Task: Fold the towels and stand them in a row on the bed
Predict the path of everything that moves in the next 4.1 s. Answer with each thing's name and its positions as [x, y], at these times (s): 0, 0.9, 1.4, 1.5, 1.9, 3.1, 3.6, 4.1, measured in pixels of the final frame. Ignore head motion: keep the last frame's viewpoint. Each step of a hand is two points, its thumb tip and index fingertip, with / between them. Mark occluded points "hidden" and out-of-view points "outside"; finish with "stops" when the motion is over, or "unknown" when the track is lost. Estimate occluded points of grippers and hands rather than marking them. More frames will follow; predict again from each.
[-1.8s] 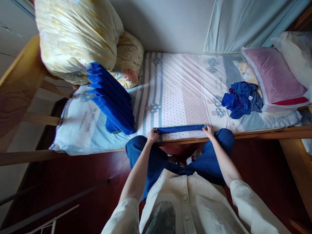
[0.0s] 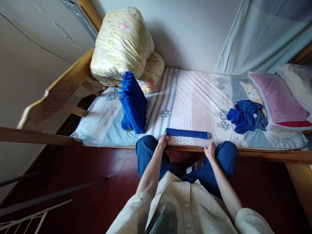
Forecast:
blue towel with green trim: [188, 134] [181, 125] [171, 112] [169, 106] [166, 102] [146, 77] [145, 79] [145, 80]
left hand: [167, 132]/[167, 133] [169, 114]/[170, 112] [173, 120]/[169, 114] [173, 119]/[168, 114] [172, 117]/[168, 114] unknown
right hand: [205, 145]/[207, 139] [172, 122]/[173, 117] [160, 104]/[165, 104] [156, 100]/[162, 101] [152, 87]/[159, 88] [132, 67]/[137, 65] [128, 67]/[133, 64] [130, 70]/[134, 63]

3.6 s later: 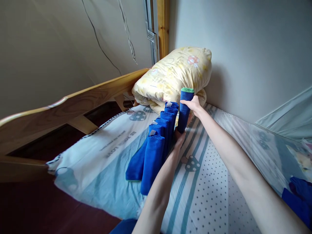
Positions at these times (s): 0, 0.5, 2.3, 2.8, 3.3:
blue towel with white tag: [299, 203] [299, 203] outside outside outside
right hand: [178, 100]/[184, 97] [177, 103]/[183, 96] outside unknown

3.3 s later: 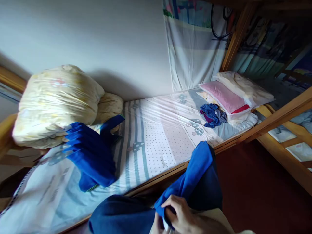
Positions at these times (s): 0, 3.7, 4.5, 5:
blue towel with white tag: [188, 177] [155, 173] [158, 134] [164, 145]
right hand: [164, 207]/[159, 207] [220, 127]/[219, 128] [202, 127]/[199, 127] [203, 143]/[200, 143]

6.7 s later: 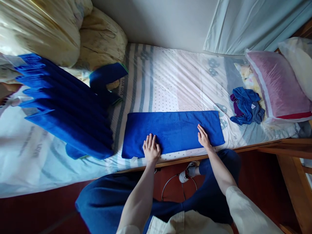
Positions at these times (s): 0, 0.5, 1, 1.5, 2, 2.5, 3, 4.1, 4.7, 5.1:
left hand: [156, 143]/[155, 134] [156, 143]/[155, 134] [157, 142]/[155, 133] [157, 142]/[155, 133] [162, 142]/[160, 132] [157, 136]/[161, 129] [127, 141]/[130, 134] [139, 119]/[135, 111] stops
right hand: [199, 132]/[197, 125] [214, 129]/[214, 123] [217, 126]/[218, 122] [165, 140]/[167, 130] [167, 140]/[168, 131] [166, 141]/[167, 131] [166, 141]/[167, 131] [166, 141]/[166, 131] [179, 126]/[180, 118] [210, 117]/[215, 111]

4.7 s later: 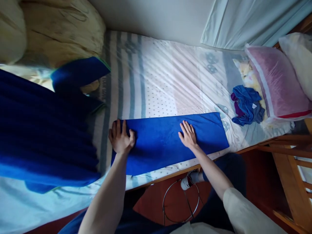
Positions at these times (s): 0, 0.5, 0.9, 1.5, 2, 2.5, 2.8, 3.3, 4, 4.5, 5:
blue towel with white tag: [172, 140] [172, 140] [172, 140] [172, 140] [172, 140] [172, 140] [172, 140] [172, 140] [179, 137] [180, 140] [180, 141]
left hand: [131, 129]/[124, 119] [131, 130]/[124, 120] [131, 136]/[125, 126] [128, 162]/[121, 151] [165, 172]/[168, 159] [170, 167]/[174, 158] [178, 140]/[180, 132] [178, 118]/[179, 113] [176, 118]/[178, 118] [178, 123]/[178, 120] [176, 121]/[179, 119]
right hand: [179, 132]/[179, 123] [211, 118]/[215, 112] [213, 125]/[215, 118] [217, 134]/[218, 127] [195, 164]/[193, 158] [181, 159]/[181, 160] [180, 160]/[180, 161] [181, 160]/[179, 160] [183, 161]/[181, 162] [184, 162]/[181, 161] [186, 163]/[182, 161]

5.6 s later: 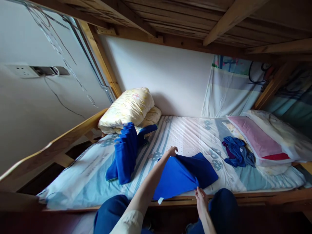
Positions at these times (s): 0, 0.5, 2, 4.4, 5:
blue towel with white tag: [184, 174] [190, 178] [179, 183] [179, 172] [179, 173]
left hand: [175, 156]/[178, 152] [172, 156]/[174, 150] [145, 172]/[144, 166] [162, 184]/[156, 185] [167, 161]/[161, 163]
right hand: [197, 187]/[197, 188] [213, 175]/[213, 169] [214, 175]/[214, 166] unknown

